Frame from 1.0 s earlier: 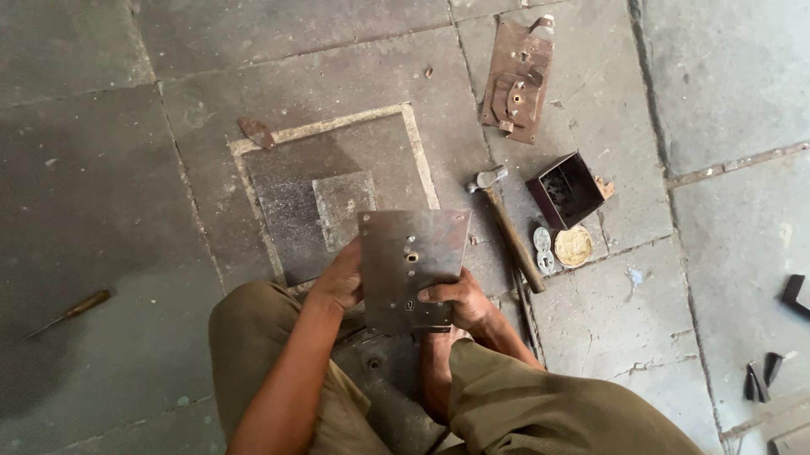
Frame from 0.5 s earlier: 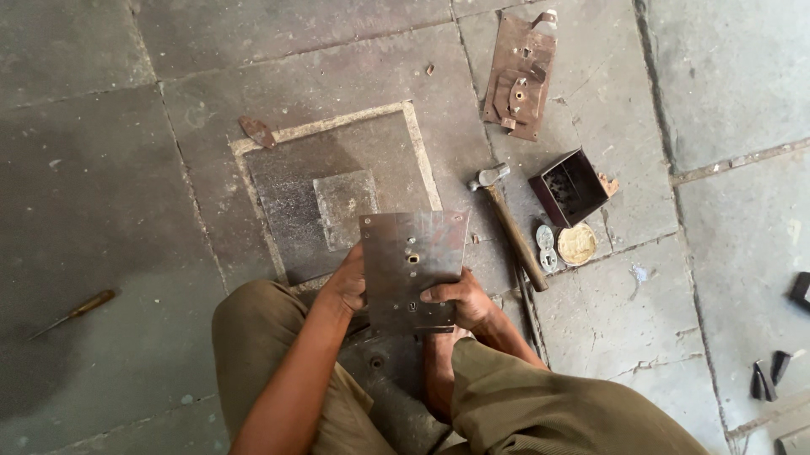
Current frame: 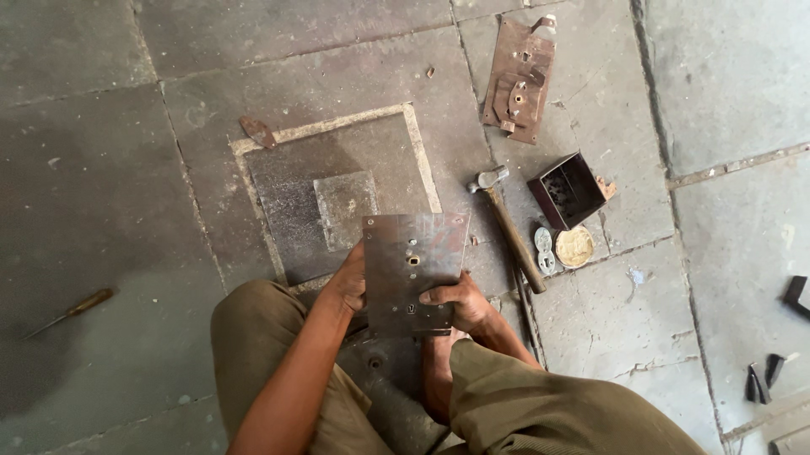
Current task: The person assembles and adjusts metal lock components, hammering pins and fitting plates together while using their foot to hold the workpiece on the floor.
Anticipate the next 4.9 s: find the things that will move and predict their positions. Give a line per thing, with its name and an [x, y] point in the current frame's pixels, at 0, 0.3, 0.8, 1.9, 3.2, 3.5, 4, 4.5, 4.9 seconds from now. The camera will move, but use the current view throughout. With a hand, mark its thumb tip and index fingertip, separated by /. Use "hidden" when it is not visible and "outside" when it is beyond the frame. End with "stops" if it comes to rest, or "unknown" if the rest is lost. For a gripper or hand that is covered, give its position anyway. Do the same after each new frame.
grey steel lock plate: [413, 274] [413, 274] [412, 274] [412, 270] [416, 258] [416, 259] [416, 260] [417, 261] [402, 246]
left hand: [395, 254]/[402, 237] [396, 254]/[400, 236] [396, 252]/[400, 237] [395, 251]/[402, 239] [402, 239]/[408, 244] [406, 242]/[411, 245] [406, 243]/[412, 247] [406, 242]/[412, 245] [388, 225]/[393, 219]
right hand: [428, 299]/[417, 281] [427, 300]/[415, 283] [426, 298]/[414, 281] [427, 297]/[413, 279] [430, 282]/[418, 256] [430, 283]/[416, 267] [432, 284]/[417, 269] [429, 282]/[416, 266] [420, 280]/[443, 244]

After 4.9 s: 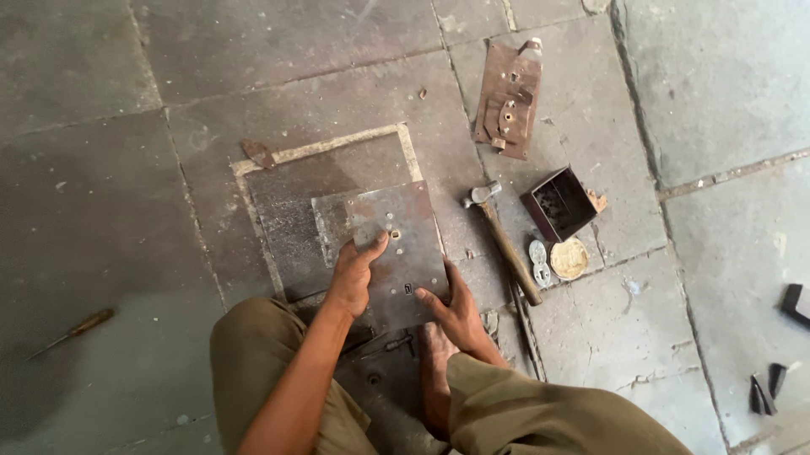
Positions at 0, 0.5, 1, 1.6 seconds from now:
right hand: [418, 291]/[440, 255] [417, 292]/[447, 241] [417, 295]/[447, 244] [428, 288]/[459, 241]

